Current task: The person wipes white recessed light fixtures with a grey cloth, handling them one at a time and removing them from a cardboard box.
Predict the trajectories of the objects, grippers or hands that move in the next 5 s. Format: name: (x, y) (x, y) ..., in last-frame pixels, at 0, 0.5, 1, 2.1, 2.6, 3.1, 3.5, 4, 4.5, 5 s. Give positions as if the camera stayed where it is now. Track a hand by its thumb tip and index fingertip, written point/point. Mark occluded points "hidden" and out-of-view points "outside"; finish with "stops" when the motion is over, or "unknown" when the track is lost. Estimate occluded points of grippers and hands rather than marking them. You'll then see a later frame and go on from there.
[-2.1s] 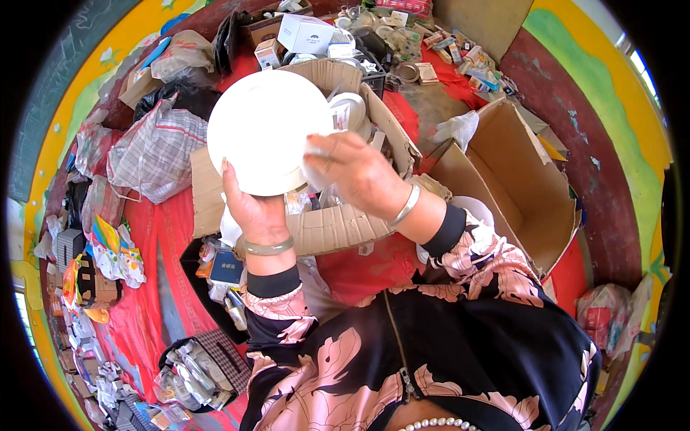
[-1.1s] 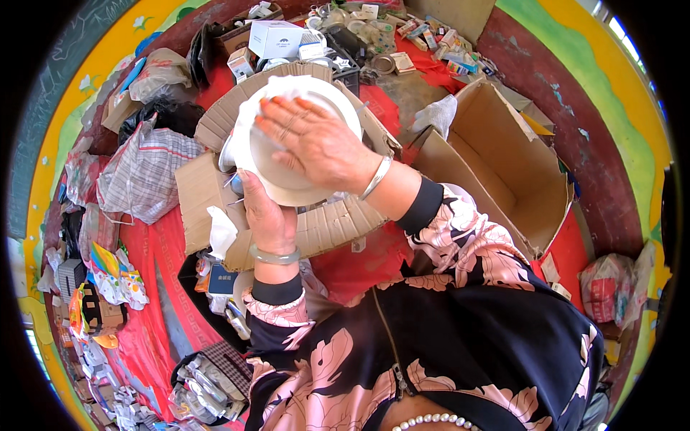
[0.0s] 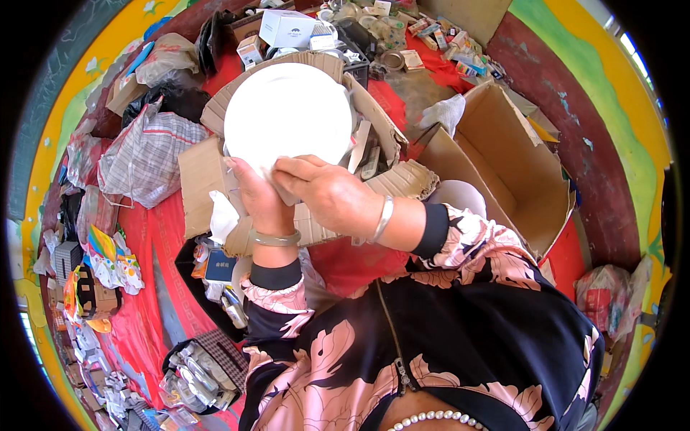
white round recessed light fixture: (288, 126) (287, 125) (307, 130) (334, 135) (307, 131) (295, 129) (310, 132) (284, 128) (279, 129) (300, 133)
pale grey wiping cloth: (280, 181) (307, 136) (340, 80) (274, 104) (324, 70) (346, 64) (279, 81) (309, 83) (285, 168) (264, 180)
left hand: (230, 161)/(256, 135) (230, 161)/(253, 132) (251, 157)/(272, 130) (294, 157)/(295, 136) (248, 158)/(266, 133) (229, 152)/(253, 128) (240, 148)/(263, 126) (223, 159)/(244, 133) (219, 163)/(244, 131) (218, 164)/(256, 131)
right hand: (305, 188)/(282, 170) (325, 143)/(308, 126) (350, 87)/(344, 77) (298, 111)/(289, 98) (343, 83)/(339, 66) (380, 48)/(360, 39) (290, 83)/(275, 76) (328, 101)/(295, 85) (331, 176)/(292, 173) (284, 176)/(253, 168)

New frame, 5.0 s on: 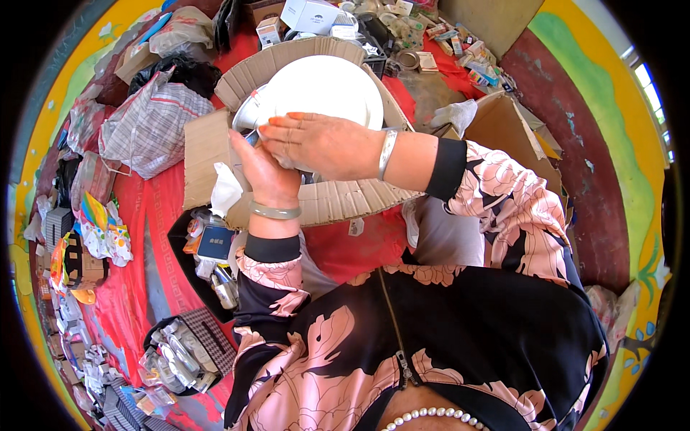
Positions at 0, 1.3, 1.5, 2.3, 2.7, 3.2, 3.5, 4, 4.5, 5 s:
white round recessed light fixture: (319, 112) (318, 101) (310, 101) (294, 105) (306, 106) (319, 108) (295, 107) (307, 105) (323, 114) (307, 108)
pale grey wiping cloth: (278, 153) (310, 39) (286, 64) (328, 87) (261, 133) (294, 64) (292, 157) (277, 145) (293, 45) (333, 51)
left hand: (233, 131)/(275, 105) (300, 129)/(282, 101) (294, 130)/(278, 102) (250, 119)/(265, 105) (237, 125)/(265, 104) (248, 122)/(273, 97) (231, 128)/(258, 106) (238, 128)/(268, 106) (253, 125)/(276, 103) (240, 126)/(263, 104)
right hand: (300, 152)/(268, 140) (315, 44)/(309, 29) (293, 68)/(290, 60) (342, 89)/(331, 90) (276, 136)/(266, 130) (308, 84)/(299, 75) (323, 154)/(305, 144) (302, 155)/(286, 144) (309, 74)/(294, 55) (346, 73)/(335, 53)

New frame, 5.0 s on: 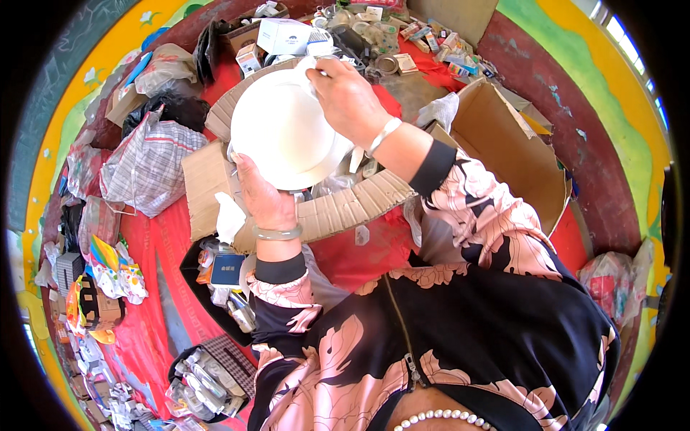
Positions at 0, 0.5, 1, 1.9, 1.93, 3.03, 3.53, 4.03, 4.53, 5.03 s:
white round recessed light fixture: (292, 129) (300, 129) (280, 129) (313, 134) (311, 133) (303, 133) (303, 126) (255, 132) (272, 127) (313, 117)
pale grey wiping cloth: (307, 71) (242, 113) (314, 166) (271, 125) (278, 105) (290, 95) (244, 144) (288, 182) (339, 160) (350, 168)
left hand: (233, 155)/(251, 131) (236, 155)/(255, 128) (220, 160)/(240, 134) (247, 149)/(269, 129) (245, 150)/(267, 128) (239, 153)/(262, 129) (224, 163)/(258, 129) (215, 161)/(231, 137) (228, 159)/(249, 131) (246, 150)/(284, 124)
right hand: (322, 90)/(309, 73) (270, 130)/(248, 115) (342, 171)/(319, 157) (286, 123)/(280, 116) (294, 114)/(289, 107) (301, 104)/(294, 99) (267, 159)/(258, 149) (308, 187)/(300, 181) (332, 136)/(320, 117) (356, 137)/(316, 113)

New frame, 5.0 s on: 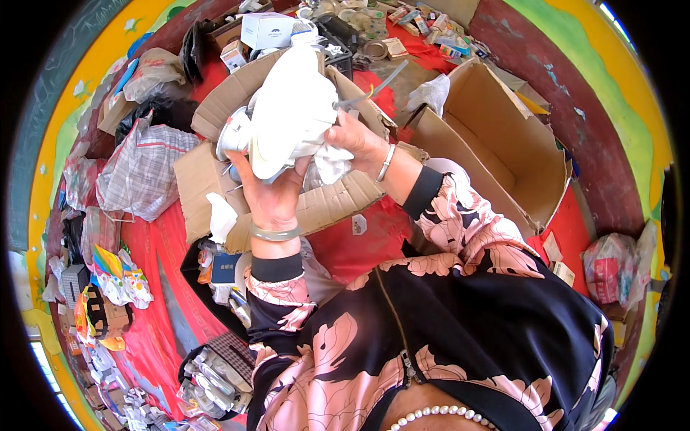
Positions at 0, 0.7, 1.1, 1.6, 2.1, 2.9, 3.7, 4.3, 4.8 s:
white round recessed light fixture: (291, 112) (323, 97) (281, 115) (247, 122) (247, 119) (256, 118) (268, 115) (279, 119) (265, 118)
pale grey wiping cloth: (332, 161) (359, 127) (341, 154) (347, 136) (395, 115) (252, 152) (300, 84) (297, 61) (333, 81)
left hand: (227, 151)/(264, 121) (276, 146)/(293, 128) (255, 161)/(272, 118) (216, 156)/(245, 115) (218, 155)/(244, 118) (232, 158)/(257, 123) (238, 155)/(263, 123) (245, 147)/(275, 123) (225, 154)/(265, 117)
right hand: (333, 129)/(295, 107) (370, 80)/(328, 101) (328, 104)/(304, 126) (367, 120)/(352, 123) (397, 74)/(389, 80) (265, 154)/(244, 113) (296, 119)/(283, 88) (302, 63)/(289, 40) (318, 78)/(311, 69)

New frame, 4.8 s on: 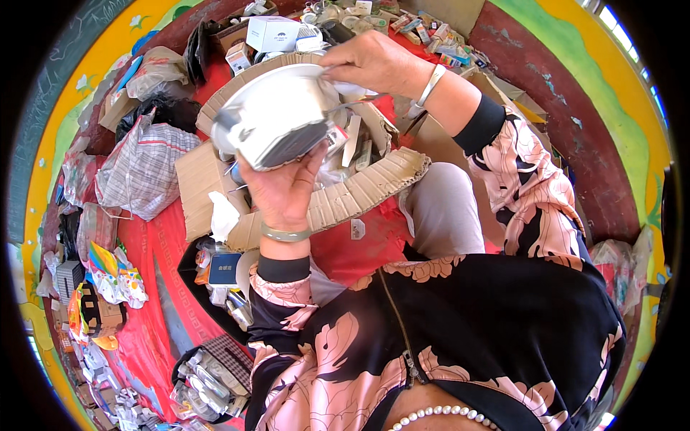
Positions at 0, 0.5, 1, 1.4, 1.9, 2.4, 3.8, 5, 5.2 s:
white round recessed light fixture: (275, 116) (258, 119) (270, 118) (264, 115) (261, 120) (257, 120) (304, 118) (351, 151) (341, 147)
pale grey wiping cloth: (343, 84) (326, 84) (323, 100) (329, 84) (298, 136) (267, 144) (366, 97) (341, 111) (383, 85)
left hand: (235, 149)/(274, 116) (227, 151)/(264, 115) (234, 150)/(275, 115) (230, 151)/(260, 117) (231, 158)/(258, 125) (230, 164)/(253, 128) (267, 147)/(322, 126) (315, 138)/(318, 143) (286, 134)/(293, 138)
right hand: (329, 80)/(322, 72) (340, 70)/(329, 46) (334, 126)/(306, 98) (339, 107)/(330, 75) (316, 158)/(290, 139) (295, 164)/(270, 138) (356, 95)/(351, 72) (358, 113)/(340, 99) (383, 85)/(376, 68)

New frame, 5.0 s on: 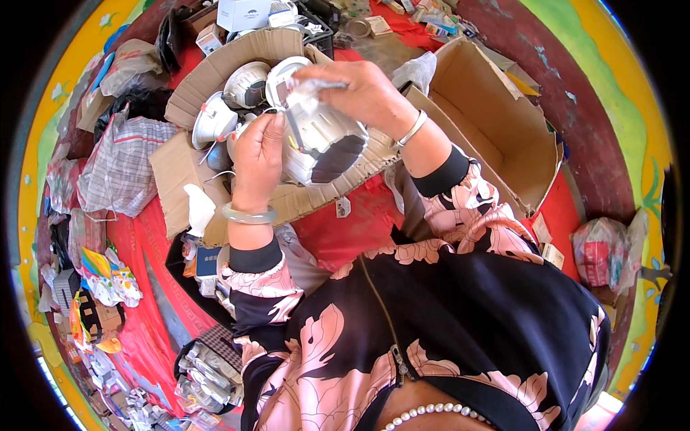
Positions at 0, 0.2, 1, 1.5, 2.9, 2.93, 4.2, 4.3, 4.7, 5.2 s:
white round recessed light fixture: (321, 131) (310, 128) (288, 129) (290, 133) (291, 126) (291, 125) (270, 122) (270, 118) (278, 123) (281, 129)
pale grey wiping cloth: (307, 88) (353, 56) (319, 73) (296, 103) (361, 56) (343, 70) (316, 64) (329, 68) (325, 100) (275, 74)
left hand: (280, 121)/(285, 125) (248, 120)/(257, 123) (233, 133)/(246, 143) (244, 131)/(254, 138) (221, 133)/(235, 120) (223, 133)/(237, 119) (217, 140)/(230, 122) (208, 144)/(223, 124) (206, 150)/(224, 130) (226, 143)/(234, 141)
right hand: (326, 89)/(304, 75) (353, 56)/(344, 38) (322, 127)/(289, 118) (314, 153)/(289, 148) (363, 57)/(358, 35) (346, 72)/(336, 50) (290, 137)/(266, 109) (307, 109)/(294, 78) (322, 105)/(313, 86) (297, 80)/(293, 69)

